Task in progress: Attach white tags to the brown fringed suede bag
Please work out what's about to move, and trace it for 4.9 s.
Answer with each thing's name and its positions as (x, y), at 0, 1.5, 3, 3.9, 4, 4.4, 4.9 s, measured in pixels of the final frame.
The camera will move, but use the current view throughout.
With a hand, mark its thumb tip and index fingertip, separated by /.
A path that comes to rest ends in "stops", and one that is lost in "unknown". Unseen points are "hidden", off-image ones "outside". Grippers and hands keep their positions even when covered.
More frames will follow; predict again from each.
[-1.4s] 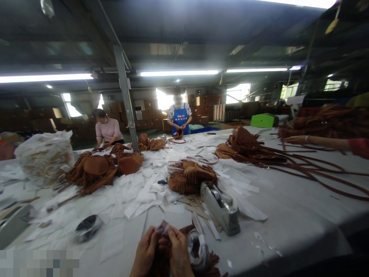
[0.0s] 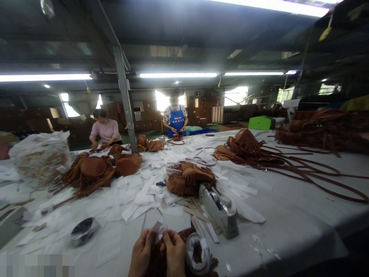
coiled strap in white wrapping: (158, 231) (144, 226) (138, 239) (127, 242) (128, 243) (126, 245) (131, 252)
thin cardboard strip: hidden (190, 212) (145, 246) (135, 253) (133, 253) (130, 265) (130, 251)
left hand: (153, 230)/(156, 238) (138, 221)/(147, 224) (128, 241)/(132, 249) (122, 242)/(128, 247) (122, 243)/(126, 249) (121, 246)/(124, 253) (122, 257)/(122, 266)
right hand: (164, 230)/(163, 235) (192, 212)/(191, 214) (143, 245)/(145, 252) (131, 263)/(141, 241) (128, 269)/(138, 243) (137, 245)/(138, 240) (131, 231)/(137, 239)

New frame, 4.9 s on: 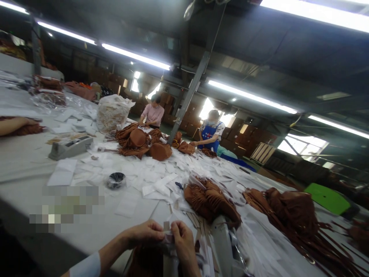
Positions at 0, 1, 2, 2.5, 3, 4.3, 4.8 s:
coiled strap in white wrapping: (168, 236) (162, 230) (167, 232) (171, 229) (172, 233) (168, 232) (168, 236)
thin cardboard strip: (167, 235) (163, 232) (170, 225) (175, 223) (174, 222) (170, 225) (172, 227)
left hand: (165, 237)/(158, 242) (158, 226)/(160, 231) (165, 232)/(165, 232) (172, 235)/(174, 228) (174, 232)/(170, 233) (170, 220)/(167, 229) (168, 221)/(167, 231)
right hand: (172, 219)/(170, 227) (168, 246)/(161, 244) (170, 224)/(167, 229) (175, 222)/(171, 223) (174, 221)/(172, 223) (173, 239)/(168, 230) (175, 244)/(170, 234)

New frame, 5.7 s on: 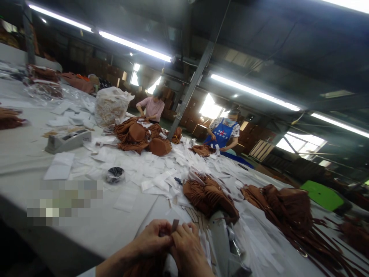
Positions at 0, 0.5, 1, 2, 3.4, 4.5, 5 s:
coiled strap in white wrapping: (171, 236) (167, 233) (171, 236) (167, 231) (175, 234) (178, 238) (184, 240)
thin cardboard strip: (175, 225) (166, 224) (174, 226) hidden hidden (182, 225) (187, 230)
brown fringed suede bag: (156, 265) (156, 265) (156, 265) (156, 265) (167, 261) (177, 262) (191, 269)
left hand: (176, 239)/(175, 235) (172, 230)/(167, 229) (171, 236)/(172, 239) (174, 230)/(170, 235) (174, 216)/(173, 229) (179, 227)/(176, 239) (185, 227)/(183, 240)
right hand: (174, 241)/(170, 239) (175, 228)/(178, 211) (172, 221)/(167, 228) (173, 229)/(166, 228) (178, 221)/(175, 226) (186, 229)/(180, 226) (190, 239)/(190, 221)

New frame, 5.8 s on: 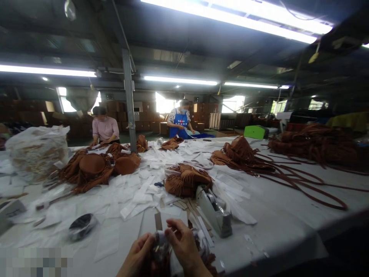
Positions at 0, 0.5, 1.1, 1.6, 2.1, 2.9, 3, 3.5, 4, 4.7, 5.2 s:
coiled strap in white wrapping: (160, 242) (153, 253) (152, 245) (157, 236) (161, 231) (166, 235) (167, 236) (156, 233) (156, 240) (163, 240) (154, 233)
thin cardboard strip: (159, 222) (162, 262) (159, 253) (164, 246) hidden hidden hidden (164, 244) hidden hidden hidden
brown fringed suede bag: (164, 265) outside outside (181, 256) (181, 256) (181, 256) (181, 256) (181, 256) (163, 261) (163, 267) (163, 266)
left hand: (156, 234)/(159, 245) (147, 244)/(153, 248) (146, 240)/(153, 240) (153, 229)/(158, 237) (162, 234)/(160, 226) (163, 240)/(158, 227) (163, 241)/(161, 229) (152, 231)/(154, 239) (152, 236)/(153, 246) (157, 240)/(159, 247) (149, 225)/(156, 231)
right hand: (164, 229)/(164, 222) (177, 254)/(174, 248) (161, 256)/(154, 249) (157, 239)/(154, 244) (163, 234)/(161, 237) (167, 237)/(166, 241) (168, 236)/(167, 242) (164, 231)/(160, 244) (151, 244)/(151, 232) (157, 248)/(156, 235) (165, 228)/(163, 219)

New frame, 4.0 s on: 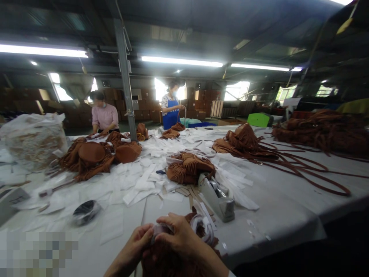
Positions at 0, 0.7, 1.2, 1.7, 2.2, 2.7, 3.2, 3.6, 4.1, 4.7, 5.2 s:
coiled strap in white wrapping: (161, 232) (169, 231) (158, 224) (160, 228) (158, 224) (154, 224) (151, 223) (154, 226) (156, 224) (161, 225) (167, 223)
thin cardboard strip: hidden hidden hidden hidden hidden hidden (166, 245) (163, 230) hidden hidden hidden
brown fringed suede bag: (170, 258) (170, 262) (170, 257) (170, 260) (176, 256) (183, 250) stops
left hand: (157, 228)/(158, 237) (162, 232)/(164, 238) (153, 216)/(160, 221) (157, 220)/(161, 230) (154, 217)/(160, 220) (152, 216)/(155, 219) (146, 214)/(152, 219) (151, 217)/(157, 220) (153, 217)/(156, 218) (158, 219)/(161, 224) (165, 221)/(168, 224)
right hand: (156, 236)/(155, 223) (162, 241)/(161, 226) (171, 218)/(168, 209) (165, 229)/(159, 221) (164, 222)/(158, 215) (162, 225)/(155, 224) (160, 228)/(161, 217) (161, 224)/(157, 227) (164, 234)/(162, 225) (171, 227)/(168, 234) (172, 224)/(167, 230)

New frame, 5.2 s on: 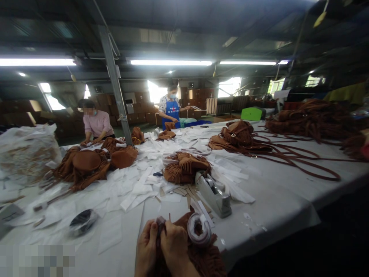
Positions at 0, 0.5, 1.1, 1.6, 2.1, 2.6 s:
coiled strap in white wrapping: (160, 225) (163, 229) (168, 227) (163, 228) (155, 233) (147, 233)
thin cardboard strip: hidden (174, 260) (177, 244) (171, 240) hidden hidden
right hand: (165, 226)/(160, 232) (162, 229)/(162, 234) (174, 224)/(177, 250) (169, 234)/(163, 235) (156, 235)/(158, 247) (147, 237)/(157, 225)

